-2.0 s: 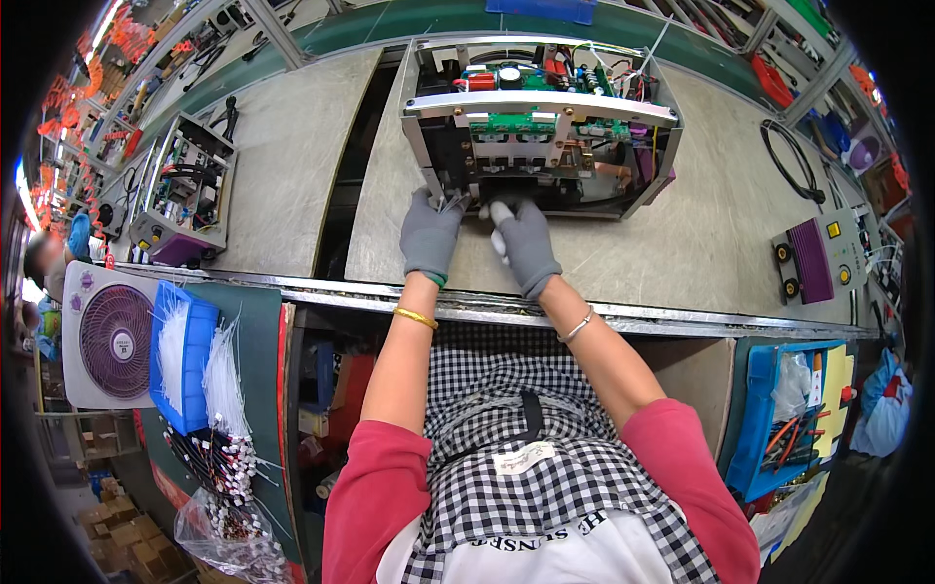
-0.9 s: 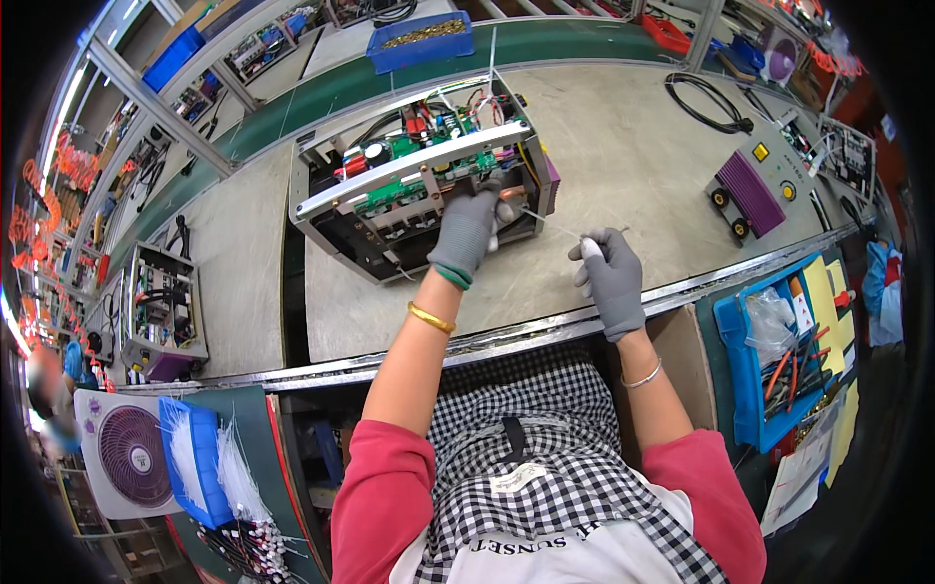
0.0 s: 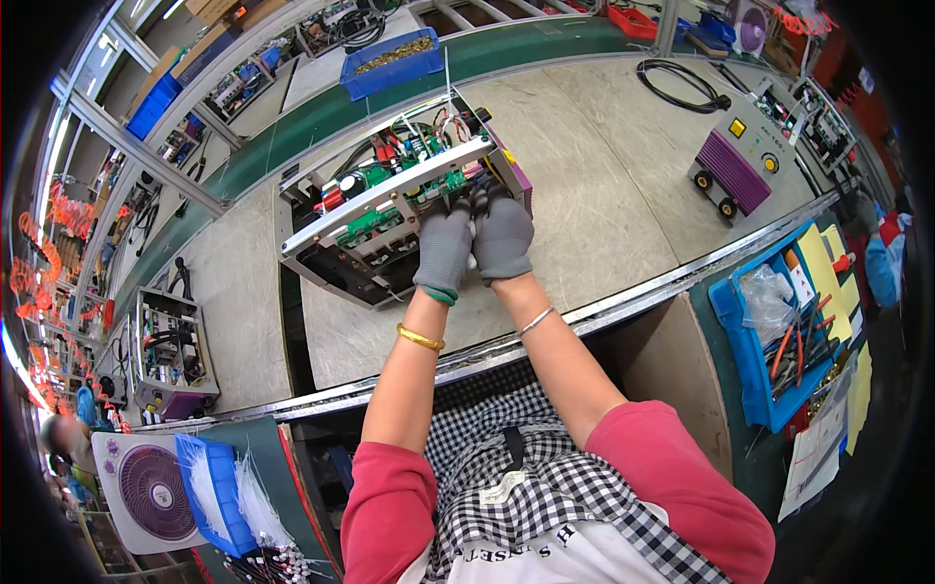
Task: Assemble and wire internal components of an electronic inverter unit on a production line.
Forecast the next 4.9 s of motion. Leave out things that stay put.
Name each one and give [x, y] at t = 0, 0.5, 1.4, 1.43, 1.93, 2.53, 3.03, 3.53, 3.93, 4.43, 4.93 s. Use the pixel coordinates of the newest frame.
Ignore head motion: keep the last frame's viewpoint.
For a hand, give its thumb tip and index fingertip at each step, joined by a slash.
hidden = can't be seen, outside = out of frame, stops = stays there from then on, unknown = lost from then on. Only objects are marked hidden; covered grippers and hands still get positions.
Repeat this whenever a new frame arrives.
small bunch of white zip ties: hidden hidden hidden hidden hidden [480, 252] [468, 206] [468, 204] [407, 281] [334, 383] [254, 567]
left hand: [468, 213]/[476, 228] [462, 222]/[458, 225] [467, 210]/[460, 218] [465, 211]/[458, 218] [473, 201]/[476, 219] [469, 205]/[474, 226] [478, 208]/[468, 220] [478, 206]/[468, 221] [484, 198]/[480, 205] [336, 396]/[329, 383] [261, 564]/[268, 572]
right hand: [481, 193]/[482, 198] [475, 189]/[475, 186] [479, 203]/[485, 201] [479, 203]/[485, 201] [497, 213]/[498, 209] [490, 220]/[492, 216] [493, 224]/[493, 218] [495, 223]/[495, 213] [500, 203]/[497, 200] [400, 303]/[391, 304] [320, 465]/[314, 462]

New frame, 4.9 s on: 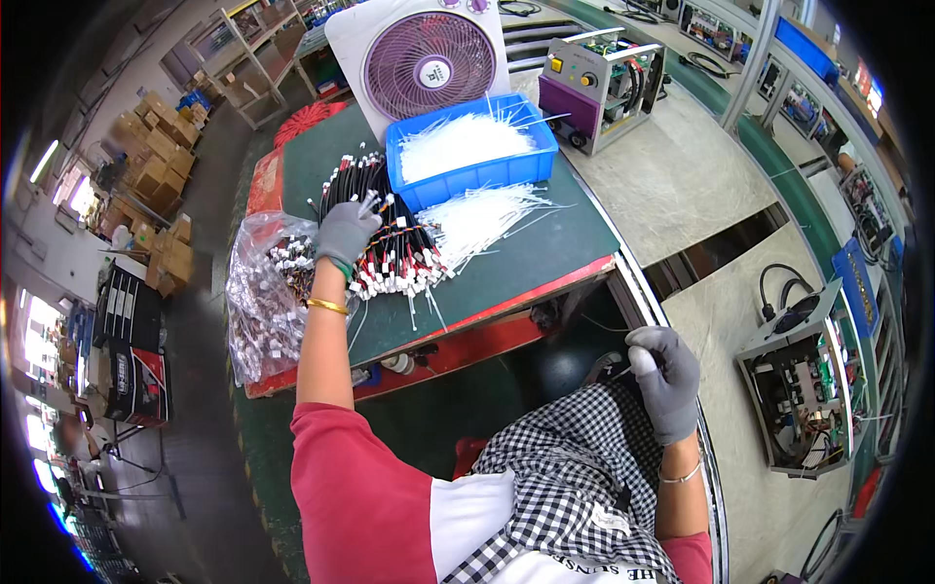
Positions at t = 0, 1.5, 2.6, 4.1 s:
black sleeved cable with white connectors: hidden [778, 384] [854, 498] [824, 501]
multicolored twisted wire harness: hidden [770, 346] [808, 385] [803, 394]
small bunch of white zip ties: [368, 203] [759, 350] [828, 367] [825, 374]
left hand: [377, 214]/[363, 221] [773, 377]/[774, 370] [832, 383]/[838, 367] [830, 386]/[838, 373]
right hand: [643, 354]/[642, 345] [803, 395]/[815, 368] [843, 436]/[844, 436] [816, 449]/[836, 421]

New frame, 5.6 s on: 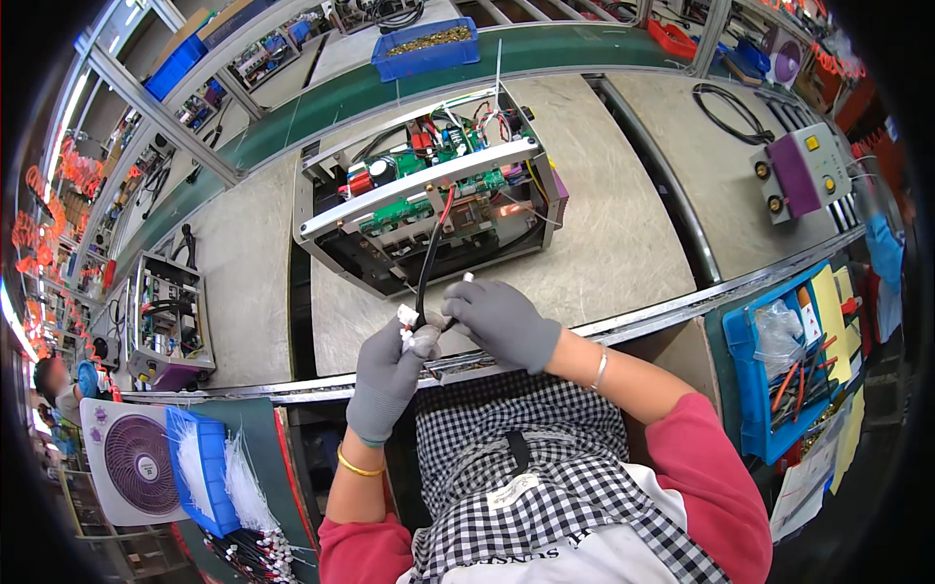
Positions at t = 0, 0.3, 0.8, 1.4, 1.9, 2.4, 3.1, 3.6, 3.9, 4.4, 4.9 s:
black sleeved cable with white connectors: [425, 274] [434, 263] [449, 264] [450, 255] [473, 238] [443, 208] [438, 224] [434, 236] stops
multicolored twisted wire harness: [413, 333] [437, 322] [459, 320] [457, 294] [459, 255] [440, 275] [457, 282] [513, 322] [496, 262] [492, 216] [516, 196]
small bunch of white zip ties: [406, 324] [423, 316] [453, 321] [448, 299] [455, 265] [418, 277] [437, 235] [501, 267] [480, 254] [502, 239] hidden
left hand: [437, 330]/[444, 326] [435, 312]/[437, 296] [450, 318]/[461, 296] [451, 302]/[457, 276] [452, 267]/[450, 241] [444, 259]/[439, 235] [464, 230]/[475, 224] [533, 272]/[544, 284] [506, 250]/[512, 249] [516, 237]/[507, 202] [508, 243]/[509, 194]
right hand: [464, 324]/[456, 309] [461, 282]/[445, 264] [463, 276]/[449, 286] [457, 254]/[457, 280] [483, 236]/[482, 248] [449, 219]/[470, 234] [493, 227]/[488, 212] [533, 233]/[515, 234] [531, 249]/[527, 233] [534, 200]/[530, 193] [498, 186]/[500, 183]

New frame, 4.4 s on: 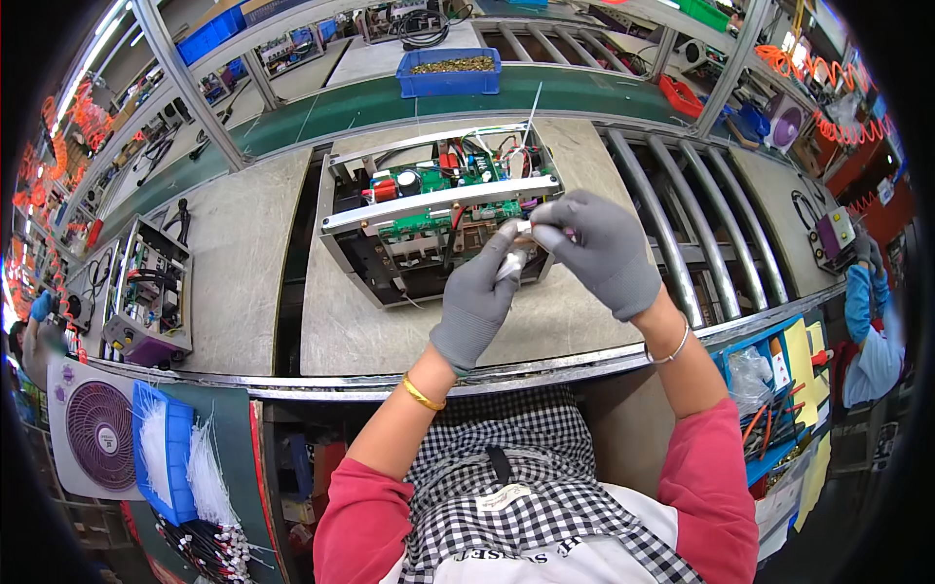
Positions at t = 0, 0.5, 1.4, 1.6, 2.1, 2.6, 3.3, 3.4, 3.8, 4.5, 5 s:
multicolored twisted wire harness: [523, 239] [547, 225] hidden hidden [545, 259] stops
small bunch of white zip ties: [510, 264] hidden hidden hidden [439, 223] [445, 214] [453, 231] [448, 236] [427, 258] [417, 225] [412, 222]
white zip tie: hidden hidden hidden hidden hidden hidden [467, 222] [473, 246] [514, 260] [482, 230] [474, 231]
left hand: [523, 264]/[519, 231] [509, 270]/[519, 224] [508, 275]/[518, 232] [501, 274]/[513, 228] [468, 225]/[434, 178] [462, 212]/[441, 190] [464, 225]/[440, 168] [465, 227]/[437, 170] [443, 242]/[426, 219] [446, 220]/[426, 184] [446, 213]/[456, 200]
right hand: [548, 232]/[545, 225] [516, 215]/[518, 212] [518, 231]/[516, 224] [514, 228]/[507, 212] [451, 262]/[458, 258] [464, 248]/[472, 245] [483, 236]/[483, 219] [492, 257]/[492, 240] [534, 289]/[535, 280] [497, 239]/[492, 238] [491, 236]/[492, 237]

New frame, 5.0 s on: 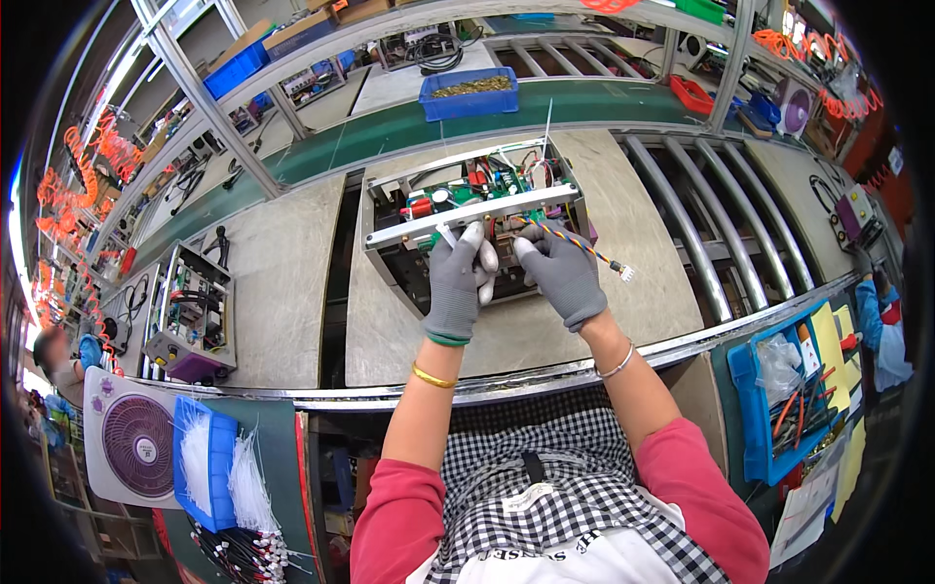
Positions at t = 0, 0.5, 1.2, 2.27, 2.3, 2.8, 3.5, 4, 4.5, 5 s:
small bunch of white zip ties: [447, 237] [472, 259] [482, 252] [477, 247] [476, 247] [476, 234] [481, 240] [467, 302] [478, 316] [486, 302]
left hand: [477, 226]/[486, 214] [493, 251]/[495, 233] [495, 247]/[492, 240] [492, 238]/[471, 193] [493, 237]/[472, 194] [495, 231]/[477, 202] [491, 244]/[480, 197] [486, 291]/[485, 280] [495, 318]/[513, 315] [503, 301]/[508, 306]
right hand: [520, 245]/[521, 246] [520, 246]/[515, 237] [519, 252]/[517, 238] [532, 251]/[528, 243] [533, 251]/[529, 243] [539, 239]/[532, 236] [513, 241]/[509, 245] [505, 280]/[513, 269] [503, 294]/[501, 284] [526, 285]/[521, 276]

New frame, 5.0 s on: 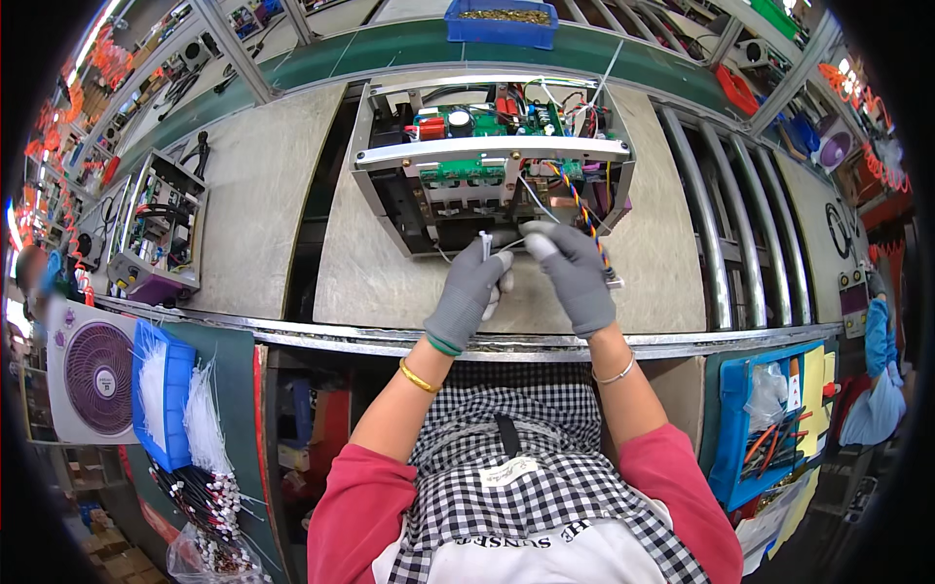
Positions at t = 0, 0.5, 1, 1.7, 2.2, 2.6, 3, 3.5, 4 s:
small bunch of white zip ties: [486, 251] [478, 233] [476, 239] [493, 252] [491, 248] [489, 243] [491, 233] [477, 236] [475, 240]
white zip tie: [513, 244] [553, 234] [540, 235] [541, 238] [538, 237] [526, 246] [521, 247] [511, 250] [516, 228]
left hand: [507, 253]/[511, 260] [501, 223]/[507, 258] [499, 233]/[507, 266] [510, 243]/[519, 276] [511, 240]/[517, 260] [508, 238]/[510, 255] [510, 232]/[510, 256] [504, 238]/[502, 256] [496, 227]/[501, 243]
right hand: [537, 242]/[533, 229] [585, 210]/[585, 200] [568, 218]/[576, 206] [577, 217]/[584, 204] [555, 218]/[564, 210] [538, 223]/[548, 217] [538, 228]/[545, 216] [531, 237]/[534, 221] [526, 244]/[533, 233]

